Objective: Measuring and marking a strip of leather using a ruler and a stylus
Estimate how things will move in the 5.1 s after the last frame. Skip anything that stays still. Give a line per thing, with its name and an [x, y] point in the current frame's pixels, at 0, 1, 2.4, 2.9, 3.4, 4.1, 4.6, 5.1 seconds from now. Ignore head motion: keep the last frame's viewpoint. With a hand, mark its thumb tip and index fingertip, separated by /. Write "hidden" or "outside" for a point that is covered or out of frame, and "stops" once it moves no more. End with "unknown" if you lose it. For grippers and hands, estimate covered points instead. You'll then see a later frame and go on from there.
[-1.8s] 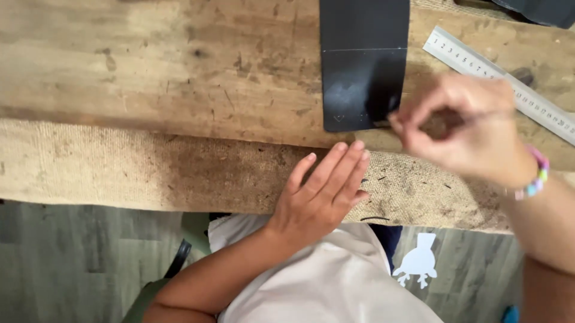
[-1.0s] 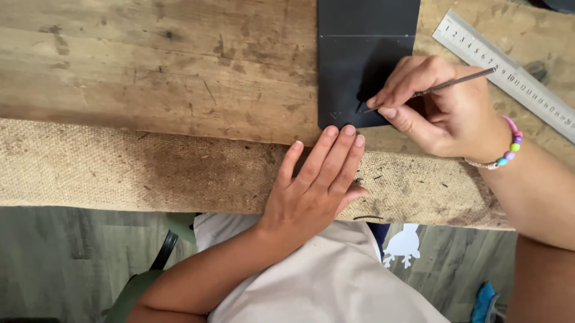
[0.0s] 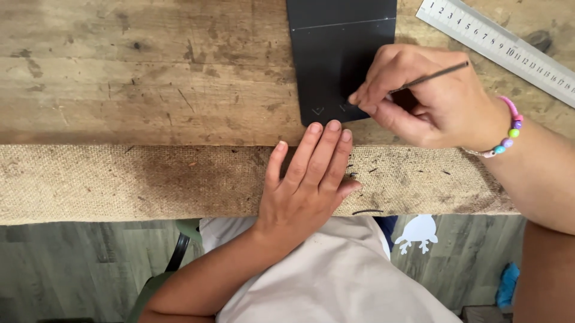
thin metal stylus: [413, 83] [424, 110] [418, 121] [418, 119] [424, 117] outside outside outside
left hand: [362, 184]/[348, 135] [364, 181]/[348, 136] [363, 180]/[349, 135] [363, 179]/[349, 136] [364, 178]/[350, 135] [361, 216]/[363, 191] [356, 241]/[354, 211] outside
right hand: [366, 100]/[372, 100] [377, 105]/[390, 107] [372, 111]/[381, 116] [372, 114]/[380, 116] [379, 110]/[389, 111] outside/[523, 84] outside outside

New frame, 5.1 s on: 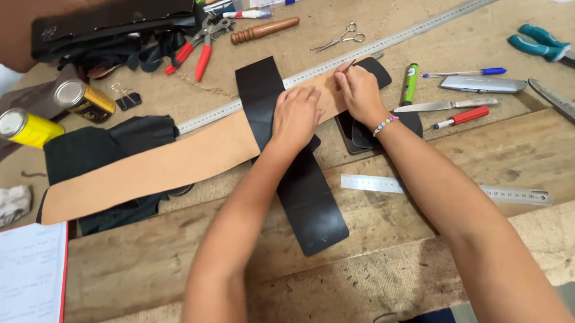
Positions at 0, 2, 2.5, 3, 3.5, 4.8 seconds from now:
thin metal stylus: [350, 66] hidden hidden hidden [352, 206] [349, 211]
left hand: [321, 111]/[318, 92] [327, 112]/[320, 103] [326, 113]/[320, 104] unknown

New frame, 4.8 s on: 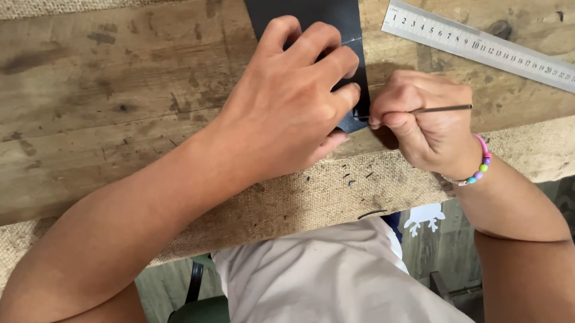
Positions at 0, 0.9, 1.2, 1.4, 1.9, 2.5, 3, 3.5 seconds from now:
thin metal stylus: [418, 110] [429, 108] [425, 114] [428, 109] [423, 119] [495, 91] [478, 67] [481, 73]
left hand: [345, 127]/[335, 94] [342, 132]/[344, 90] [343, 133]/[342, 91] [343, 133]/[342, 90] [345, 131]/[343, 90] [346, 127]/[358, 83] unknown
right hand: [390, 113]/[376, 122] [402, 105]/[384, 117] [398, 112]/[382, 123] [400, 107]/[384, 119] [395, 113]/[381, 125] [462, 86]/[424, 109] [430, 71]/[451, 76] [458, 69]/[453, 67]

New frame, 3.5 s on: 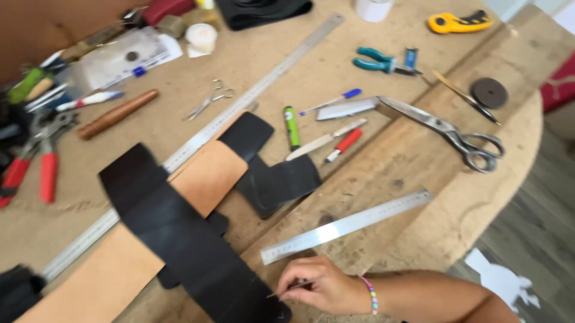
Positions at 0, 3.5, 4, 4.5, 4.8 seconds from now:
gold pen with black grip: [467, 97] [467, 97] [439, 154] [406, 223] [381, 272]
left hand: [249, 279]/[256, 262] outside outside outside outside
right hand: [279, 297]/[280, 293] [477, 118]/[481, 110] unknown

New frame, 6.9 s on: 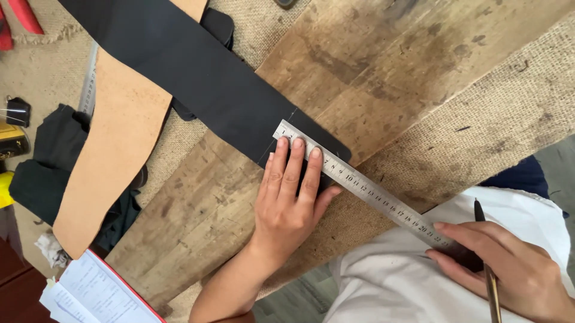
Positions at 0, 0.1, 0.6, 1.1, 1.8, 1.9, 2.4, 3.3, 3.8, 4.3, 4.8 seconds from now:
short steel ruler: [386, 203] [386, 202] [389, 203] [388, 202] [390, 201] [391, 202] [392, 210] [332, 212] [327, 212] [313, 214] [324, 216]
gold pen with black grip: [489, 274] [489, 273] [491, 271] [489, 268] [490, 264] [490, 266] [530, 162] [374, 109] [370, 112] [373, 141] [380, 142]
left hand: [341, 186]/[318, 151] [340, 187]/[318, 151] [339, 186]/[320, 152] [336, 185]/[322, 155] [336, 187]/[322, 156] [336, 187]/[322, 156] [331, 184]/[321, 156] [303, 181]/[308, 160] stops
right hand: [433, 252]/[442, 227] [433, 254]/[441, 229] [433, 251]/[445, 229] [431, 249]/[445, 226] [433, 250]/[445, 225] [433, 251]/[445, 226] [493, 175]/[526, 168] [295, 115]/[312, 121] [303, 117]/[317, 127] [328, 142]/[348, 151] [326, 144]/[348, 155]

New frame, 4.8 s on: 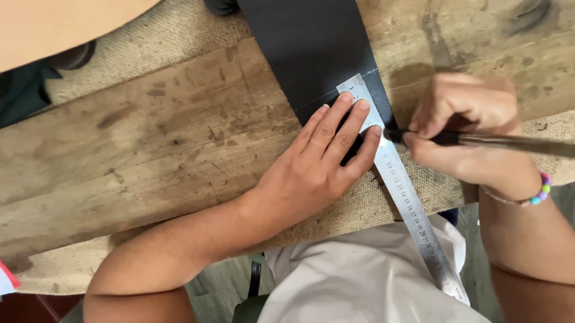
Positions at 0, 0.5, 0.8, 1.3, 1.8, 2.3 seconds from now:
black leather strip: [310, 49] [320, 62] [298, 30] [303, 181] [84, 88] [152, 166]
short steel ruler: [404, 196] [388, 192] [368, 205] [431, 31] [440, 90] [406, 117]
gold pen with black grip: [485, 141] [421, 279] [410, 284] [493, 162] [523, 121] [491, 122]
left hand: [358, 150]/[375, 130] [346, 7]/outside [352, 3]/outside [353, 107]/[308, 75] [222, 132]/[185, 110] [337, 203]/[319, 165]
right hand: [401, 123]/[431, 143] [400, 249]/[415, 216] [408, 248]/[408, 240] [439, 145]/[473, 119] [480, 111]/[475, 59] [447, 117]/[448, 78]

